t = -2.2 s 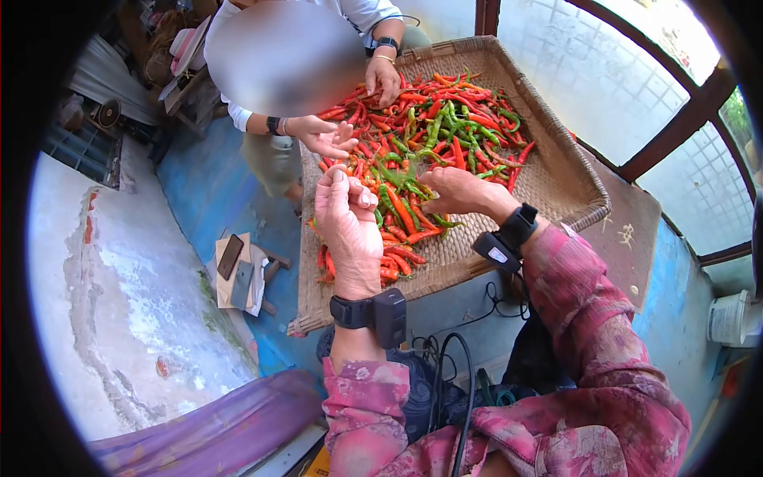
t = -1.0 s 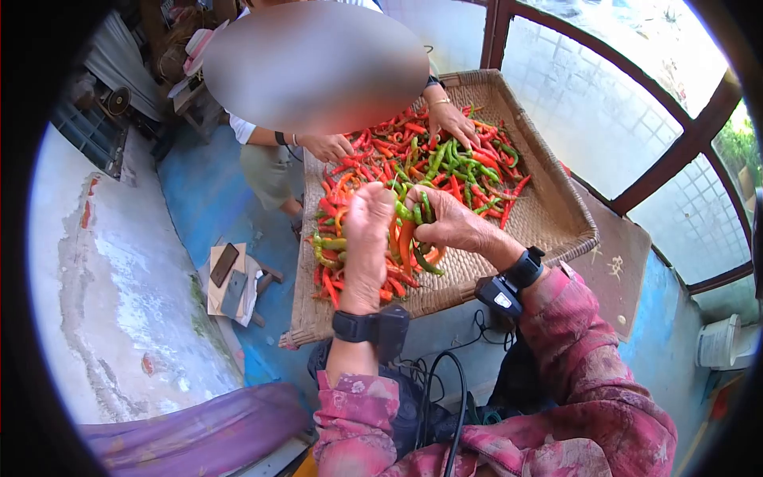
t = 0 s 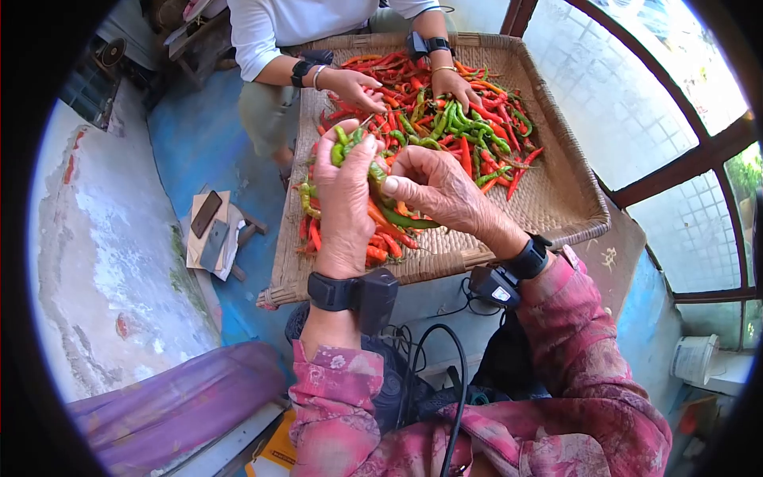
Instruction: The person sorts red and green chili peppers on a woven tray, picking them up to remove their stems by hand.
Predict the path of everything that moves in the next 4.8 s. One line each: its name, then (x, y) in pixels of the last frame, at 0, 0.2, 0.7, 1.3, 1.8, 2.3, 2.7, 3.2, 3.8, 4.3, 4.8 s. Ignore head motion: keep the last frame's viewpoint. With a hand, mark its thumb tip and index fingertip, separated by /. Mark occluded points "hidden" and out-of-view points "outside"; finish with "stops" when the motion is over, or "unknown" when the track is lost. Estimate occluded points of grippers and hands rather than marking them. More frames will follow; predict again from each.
long green chili: (404, 218) (406, 218) (402, 203) (396, 208) (416, 196) (436, 184) (474, 158) hidden hidden hidden hidden
long orange chili: (376, 213) (374, 212) (371, 208) (364, 206) (372, 208) (381, 210) (392, 226) (400, 244) (395, 223) (395, 214) (397, 212)
small light green chili: (339, 150) (353, 154) (320, 150) (324, 152) (362, 153) (359, 171) (378, 170) (403, 169) (383, 182) stops
plump green chili: (355, 143) (367, 147) (358, 178) (356, 174) (396, 188) (390, 186) (385, 184) (444, 167) hidden hidden hidden
red chili: hidden hidden hidden hidden hidden (398, 187) (399, 214) (404, 206) (409, 198) (399, 141) hidden
left hand: (370, 137)/(355, 125) (384, 140)/(363, 122) (347, 135)/(333, 125) (346, 137)/(336, 127) (391, 130)/(384, 129) (325, 127)/(347, 131) (375, 131)/(384, 133) (438, 159)/(432, 154) (373, 139)/(382, 124) (361, 138)/(364, 124) (354, 135)/(374, 127)
right hand: (383, 182)/(399, 188) (388, 187)/(401, 185) (475, 126)/(479, 113) (419, 188)/(409, 179) (399, 213)/(415, 208) (445, 200)/(443, 197) (472, 138)/(466, 144) (457, 124)/(444, 127) (417, 178)/(423, 200) (415, 167)/(419, 181) (401, 202)/(411, 193)

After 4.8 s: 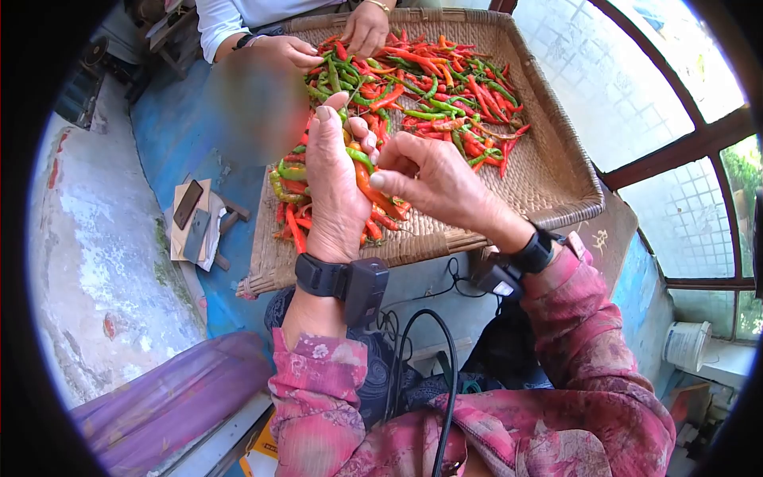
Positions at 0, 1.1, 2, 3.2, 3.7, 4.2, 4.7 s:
long orange chili: (372, 191) (374, 193) (365, 144) hidden hidden hidden hidden
large light green chili: hidden hidden hidden hidden hidden (389, 108) (358, 107)
curved dark green chili: hidden hidden hidden hidden hidden (367, 152) (386, 164)
left hand: (324, 110)/(347, 101) (331, 110)/(358, 103) (342, 108)/(357, 101) (338, 113)/(342, 105) (338, 108)/(348, 104) (333, 107)/(340, 102) (383, 111)/(392, 104)
right hand: (375, 179)/(387, 170) (410, 126)/(415, 134) (385, 167)/(396, 170) (410, 150)/(420, 141) (393, 180)/(408, 169) (384, 161)/(389, 162) (390, 149)/(393, 123)

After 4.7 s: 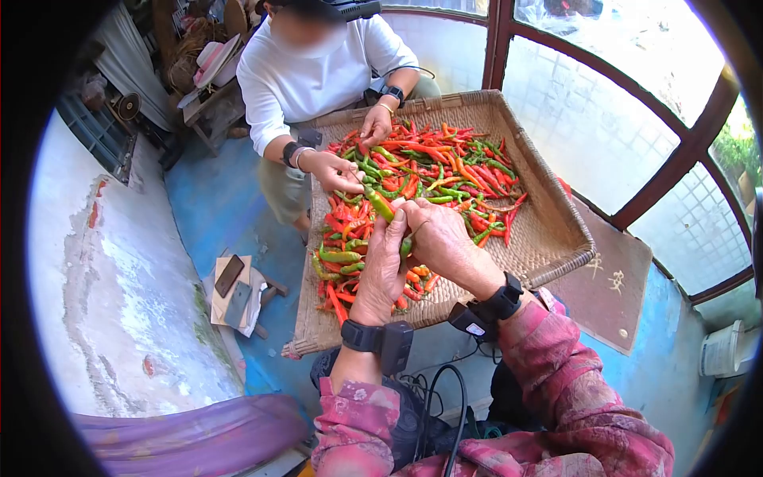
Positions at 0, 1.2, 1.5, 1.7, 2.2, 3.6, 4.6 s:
large light green chili: (381, 205) (324, 218) (325, 222) (339, 214) (337, 218) hidden hidden
curved dark green chili: (405, 247) (365, 234) (361, 237) (387, 246) (401, 252) hidden hidden
slender red chili: hidden (389, 242) (452, 188) hidden hidden hidden hidden
left hand: (399, 209)/(406, 201) (341, 205)/(350, 195) (332, 206)/(347, 198) (352, 206)/(372, 207) (348, 208)/(373, 211) (368, 206)/(376, 207) (357, 203)/(367, 203)
right hand: (408, 236)/(408, 216) (411, 248)/(412, 242) (454, 195)/(458, 182) (390, 259)/(394, 242) (410, 216)/(418, 244) (422, 229)/(434, 227) (401, 258)/(406, 245)

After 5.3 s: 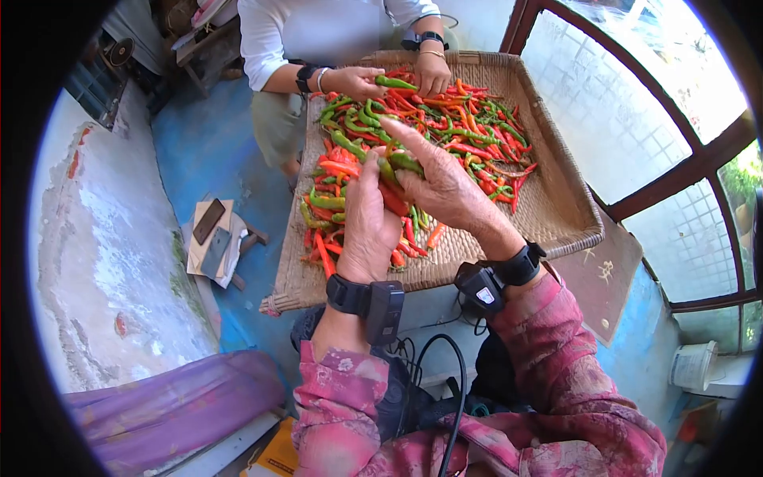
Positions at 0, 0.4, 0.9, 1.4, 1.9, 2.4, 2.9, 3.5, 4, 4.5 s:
long wrinkled green chili: (348, 145) (364, 147) (333, 150) (327, 148) (326, 146) (340, 149) (352, 154) (415, 137) (498, 118) hidden
large red-orange chili: (391, 199) (401, 203) (356, 184) (353, 180) (344, 175) (355, 180) (363, 180) (401, 193) (409, 191) (398, 176)
curved yellow-orange chili: hidden hidden (385, 186) (357, 150) (386, 186) (437, 185) (459, 155) hidden hidden hidden
left hand: (373, 153)/(386, 146) (386, 152)/(401, 147) (361, 147)/(375, 145) (371, 147)/(373, 139) (369, 144)/(373, 136) (364, 143)/(378, 141) (383, 151)/(382, 135) (415, 157)/(440, 177) (428, 159)/(443, 172) (390, 152)/(395, 137)
right hand: (395, 169)/(387, 115) (406, 161)/(405, 122) (423, 136)/(419, 120) (382, 179)/(399, 161) (390, 199)/(388, 183) (454, 141)/(459, 167) (401, 195)/(403, 192) (433, 152)/(426, 173) (500, 107)/(486, 118) (400, 204)/(421, 201)

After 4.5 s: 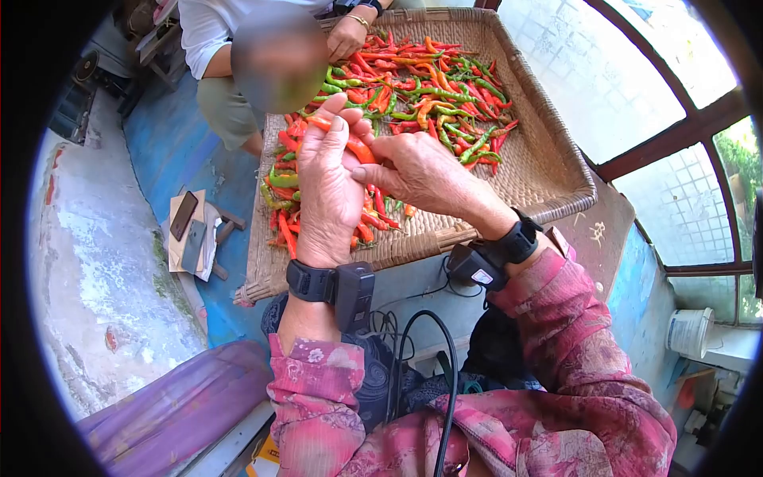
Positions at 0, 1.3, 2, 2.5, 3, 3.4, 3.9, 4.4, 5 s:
thick orange chili: hidden hidden (421, 135) (374, 121) (386, 119) (382, 117) (446, 106) hidden hidden
pointed dark green chili: hidden hidden (445, 129) (386, 124) (425, 126) hidden hidden hidden hidden
straight red chili: hidden hidden (455, 160) (468, 114) hidden hidden hidden hidden hidden
bent light green chili: hidden hidden hidden hidden hidden hidden hidden (399, 180) (409, 155)
left hand: (338, 117)/(345, 100) (311, 115)/(323, 106) (465, 177)/(450, 145) (400, 146)/(401, 129) (405, 139)/(424, 139) (399, 136)/(415, 148) (373, 130)/(383, 137) (344, 117)/(353, 121) (353, 118)/(362, 121)
right hand: (355, 174)/(383, 168) (427, 183)/(419, 180) (435, 176)/(432, 167) (456, 103)/(463, 93) (424, 99)/(429, 119) (452, 86)/(456, 80) (451, 85)/(453, 84) (418, 173)/(403, 154) (427, 158)/(421, 148)

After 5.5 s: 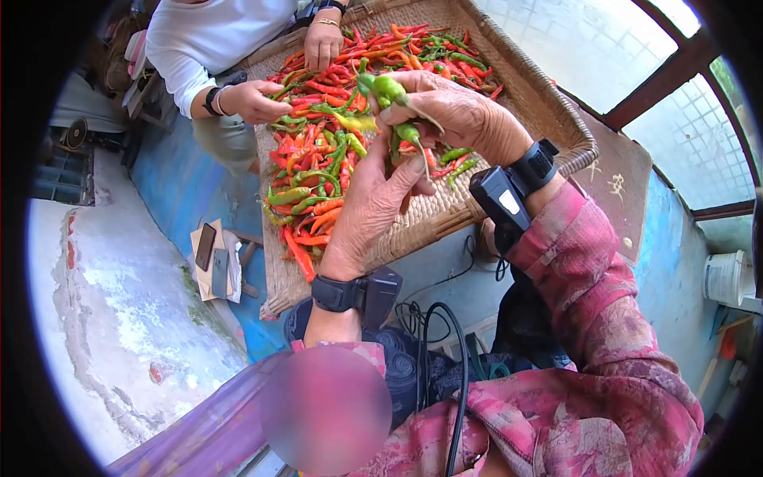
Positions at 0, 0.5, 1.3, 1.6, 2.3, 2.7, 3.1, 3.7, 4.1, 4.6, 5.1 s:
bent light green chili: (403, 129) (432, 68) (356, 140) (304, 151) hidden hidden hidden hidden hidden hidden hidden
curved green chili: (372, 88) (425, 39) (395, 82) (385, 97) (372, 137) (356, 131) (401, 136) hidden hidden hidden hidden
short green chili: (391, 92) (440, 33) (361, 112) (397, 72) (364, 119) (366, 113) (392, 54) (347, 154) (333, 144) (304, 142) hidden
thin curled green chili: hidden hidden (362, 82) (398, 46) (362, 91) (368, 89) (405, 35) hidden hidden hidden (345, 172)
left hand: (419, 148)/(416, 131) (399, 143)/(409, 144) (376, 134)/(358, 110) (296, 134)/(309, 124) (352, 131)/(359, 135) (323, 132)/(333, 132) (350, 134)/(358, 129) (315, 130)/(347, 121) (342, 131)/(376, 124) (327, 127)/(343, 129) (313, 134)/(345, 122)
right hand: (384, 122)/(372, 114) (421, 56)/(423, 51) (381, 134)/(382, 120) (397, 94)/(402, 89) (381, 145)/(384, 132) (369, 140)/(384, 127) (399, 70)/(390, 82) (358, 165)/(366, 157) (363, 161)/(357, 152) (357, 172)/(349, 184) (351, 192)/(368, 176)

